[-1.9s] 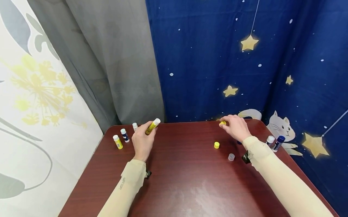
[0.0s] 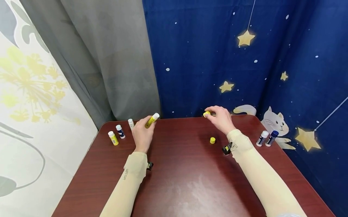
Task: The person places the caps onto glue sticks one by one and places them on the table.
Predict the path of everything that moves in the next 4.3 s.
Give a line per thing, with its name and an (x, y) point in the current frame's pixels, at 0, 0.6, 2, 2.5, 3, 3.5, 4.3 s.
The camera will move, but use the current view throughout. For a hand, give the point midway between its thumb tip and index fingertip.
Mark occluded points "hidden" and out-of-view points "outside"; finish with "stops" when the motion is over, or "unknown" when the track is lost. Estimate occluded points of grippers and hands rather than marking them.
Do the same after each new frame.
large yellow glue stick: (152, 121) (154, 120) (164, 123) (165, 124) (167, 125) (170, 127) (173, 127)
yellow cap: (207, 114) (203, 114) (192, 117) (188, 117) (186, 118) (185, 118) (182, 121)
left hand: (150, 119) (153, 118) (162, 122) (164, 123) (165, 124) (168, 126) (170, 127)
right hand: (202, 113) (198, 113) (187, 116) (184, 116) (181, 117) (180, 117) (177, 119)

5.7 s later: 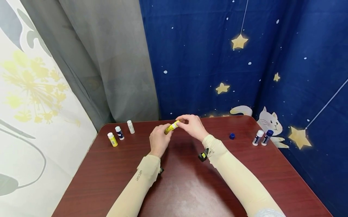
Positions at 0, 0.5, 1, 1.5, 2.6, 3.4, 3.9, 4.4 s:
large yellow glue stick: (171, 128) (171, 128) (171, 128) (170, 129) (170, 130) (171, 128) (180, 127) (192, 125)
yellow cap: (178, 123) (178, 123) (177, 123) (176, 124) (176, 127) (179, 123) (188, 122) (200, 119)
left hand: (169, 128) (168, 128) (168, 128) (168, 128) (168, 129) (167, 129) (159, 130) (150, 128)
right hand: (173, 122) (173, 123) (173, 123) (172, 123) (171, 127) (174, 123) (183, 122) (194, 120)

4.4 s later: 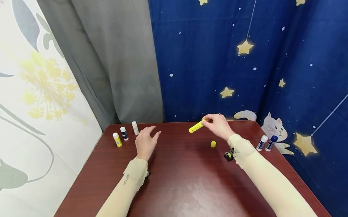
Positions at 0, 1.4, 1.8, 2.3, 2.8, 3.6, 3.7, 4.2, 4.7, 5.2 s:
large yellow glue stick: (196, 127) (231, 129) (242, 134) (246, 136) (247, 138) (249, 140) (250, 141) stops
yellow cap: (204, 122) (238, 125) (248, 129) (251, 131) (252, 133) (253, 135) stops
left hand: (155, 129) (135, 130) (133, 130) (132, 129) (132, 128) (132, 125) (132, 126) (133, 126) (134, 126) (135, 122)
right hand: (199, 122) (233, 126) (243, 129) (246, 132) (247, 134) (249, 136) (249, 136) (250, 137) (250, 136) (250, 133)

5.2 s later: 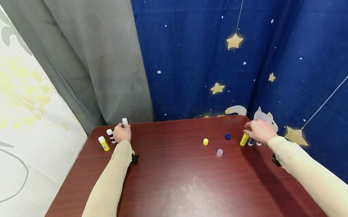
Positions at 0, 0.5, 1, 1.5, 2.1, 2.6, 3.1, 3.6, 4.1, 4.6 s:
white glue stick: (126, 124) (127, 120) (128, 118) (131, 117) (136, 115) (139, 116) (140, 117) (143, 118) (146, 121) (149, 125)
clear plastic cap: (220, 153) (220, 153) (220, 153) (220, 153) (220, 153) (220, 152) (219, 148) (218, 141) (215, 135) (211, 131)
left hand: (123, 124) (124, 121) (126, 118) (128, 117) (134, 115) (138, 115) (139, 117) (141, 118) (144, 121) (146, 125)
right hand: (242, 130) (239, 129) (233, 130) (225, 134) (217, 144) (215, 153) (214, 150) (215, 143) (211, 137) (207, 134)

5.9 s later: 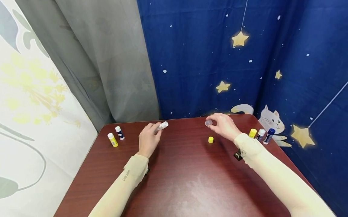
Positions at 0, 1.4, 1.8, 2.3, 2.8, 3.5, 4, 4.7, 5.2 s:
white glue stick: (162, 127) (167, 126) (169, 127) (170, 126) (170, 127) (172, 126) stops
clear plastic cap: (208, 123) (195, 117) (192, 117) (187, 119) (183, 121) (180, 123) (179, 123) (179, 125) (179, 126)
left hand: (158, 127) (163, 126) (165, 127) (166, 126) (166, 127) (168, 127) stops
right hand: (204, 124) (190, 117) (188, 117) (183, 119) (178, 121) (175, 123) (174, 124) (174, 125) (174, 127)

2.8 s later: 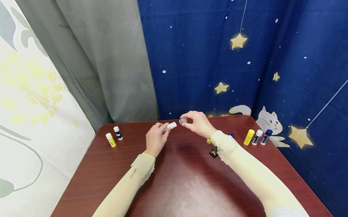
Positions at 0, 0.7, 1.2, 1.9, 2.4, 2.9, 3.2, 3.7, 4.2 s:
clear plastic cap: (183, 121) (180, 123) (179, 124) (179, 125) (178, 126) (178, 127) (178, 128) (178, 125) (183, 122)
right hand: (178, 121) (175, 124) (174, 124) (174, 126) (173, 127) (173, 128) (173, 128) (173, 126) (178, 123)

